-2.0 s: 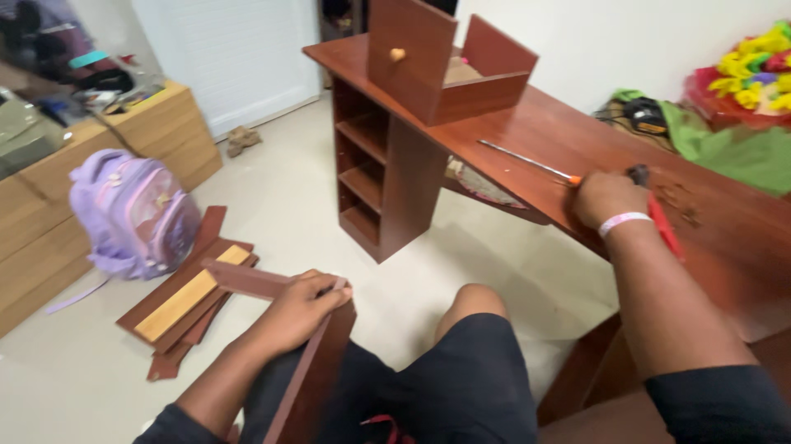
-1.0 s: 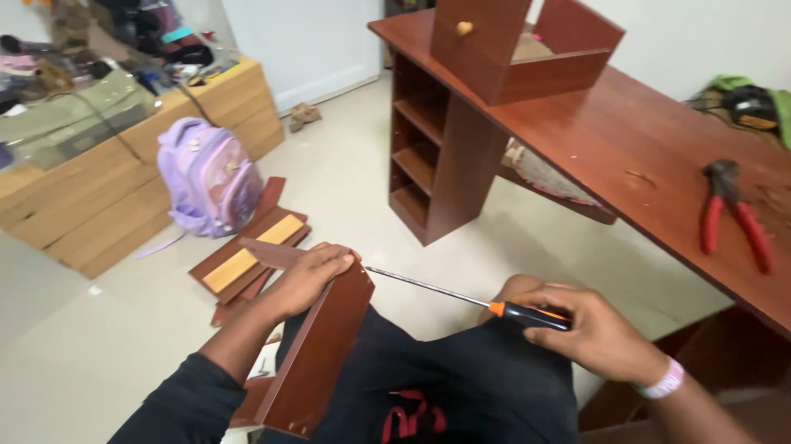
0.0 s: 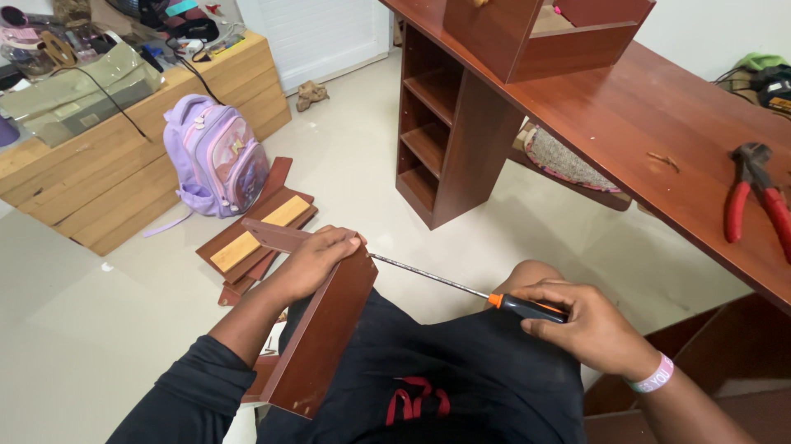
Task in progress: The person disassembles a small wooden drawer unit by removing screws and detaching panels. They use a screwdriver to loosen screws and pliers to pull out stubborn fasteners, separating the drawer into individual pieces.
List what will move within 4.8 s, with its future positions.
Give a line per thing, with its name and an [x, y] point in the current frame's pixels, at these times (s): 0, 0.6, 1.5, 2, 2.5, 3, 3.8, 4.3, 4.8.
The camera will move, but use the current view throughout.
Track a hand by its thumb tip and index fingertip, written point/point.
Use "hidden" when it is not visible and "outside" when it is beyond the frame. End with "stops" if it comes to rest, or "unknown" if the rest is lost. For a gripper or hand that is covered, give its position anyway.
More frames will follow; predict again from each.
orange and black screwdriver: [482, 296] [482, 302] [478, 272] [477, 268] [478, 279] [479, 276] [485, 282] [475, 286] [462, 285]
left hand: [355, 239]/[362, 246] [355, 240]/[362, 246] [349, 267]/[353, 259] [349, 263]/[352, 256] [349, 263]/[354, 252] [352, 262]/[356, 242] [355, 263]/[362, 241] stops
right hand: [526, 328]/[510, 295] [528, 314]/[507, 311] [554, 256]/[543, 290] [555, 258]/[538, 271] [540, 272]/[525, 284] [545, 267]/[529, 278] [523, 281]/[517, 281] [490, 288]/[498, 301] [466, 287]/[474, 299]

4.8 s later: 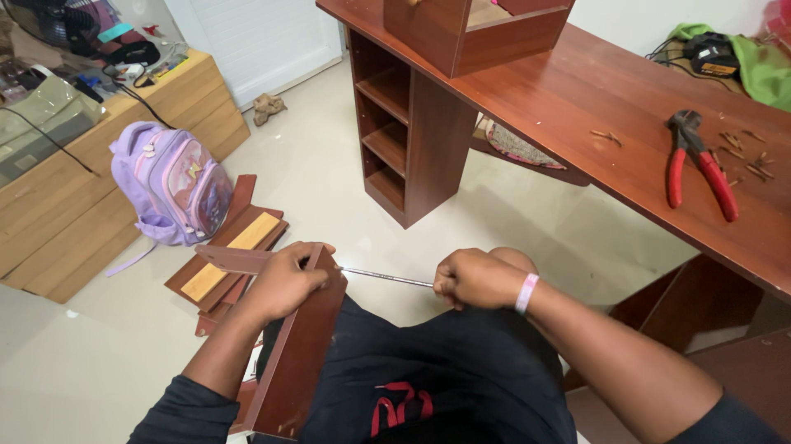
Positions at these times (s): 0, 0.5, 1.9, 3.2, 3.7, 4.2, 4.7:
orange and black screwdriver: [433, 285] [439, 284] [448, 284] [424, 299] [441, 296] [453, 289] [450, 292]
right hand: [436, 286]/[445, 297] [428, 282]/[426, 286] [418, 281]/[421, 286] [431, 301]/[435, 309] [419, 300]/[425, 294] [429, 293]/[424, 288] [432, 294]/[436, 295]

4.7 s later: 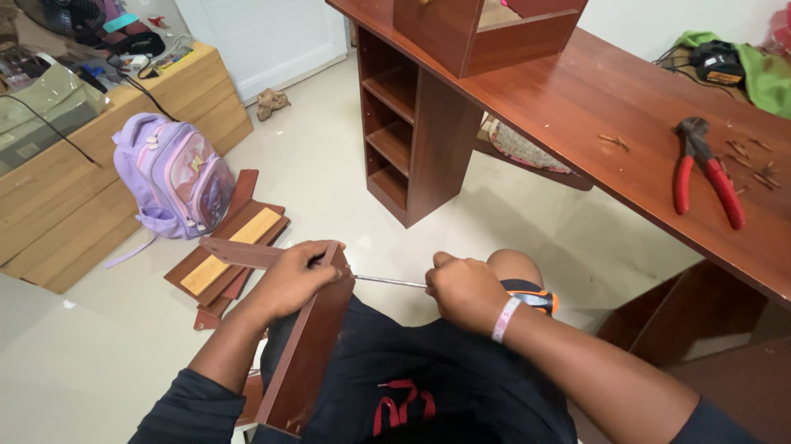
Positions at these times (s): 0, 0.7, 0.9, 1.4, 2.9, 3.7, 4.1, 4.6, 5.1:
reddish-brown wooden drawer frame: [308, 338] [295, 334] [292, 334] [291, 337] [313, 313] [315, 317] [307, 327] stops
orange and black screwdriver: [452, 290] [443, 297] [452, 291] [436, 299] [588, 137] [636, 117] stops
left hand: [336, 270]/[338, 247] [321, 282]/[332, 250] [320, 282]/[335, 259] [320, 282]/[334, 251] [333, 277]/[348, 246] [336, 278]/[347, 251] [334, 282]/[352, 249] [339, 271]/[352, 238] [344, 264]/[354, 236]
right hand: [434, 291]/[438, 292] [421, 295]/[423, 297] [425, 297]/[424, 292] [417, 297]/[425, 300] [540, 122]/[542, 126] [545, 121]/[543, 113] [374, 254]/[379, 274] [359, 252]/[363, 268] [362, 247]/[359, 274]

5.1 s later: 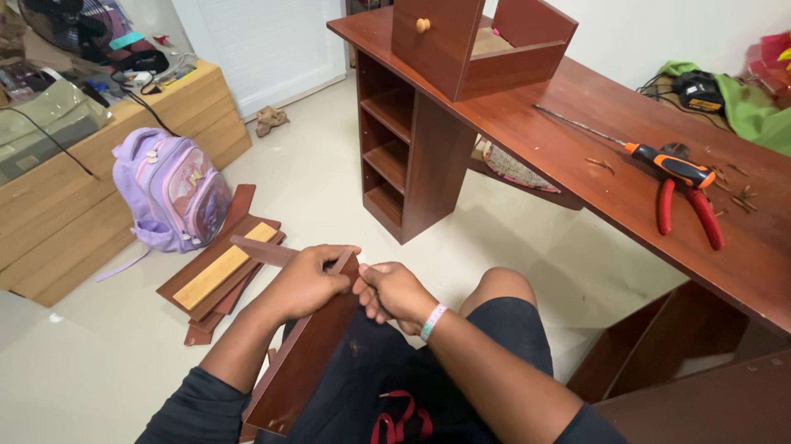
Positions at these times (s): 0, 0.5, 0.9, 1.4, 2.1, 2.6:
right hand: [364, 264]/[360, 291] [361, 278]/[365, 287] [360, 271]/[365, 283] [362, 275]/[364, 287] [385, 265]/[379, 285] [362, 288]/[369, 294]

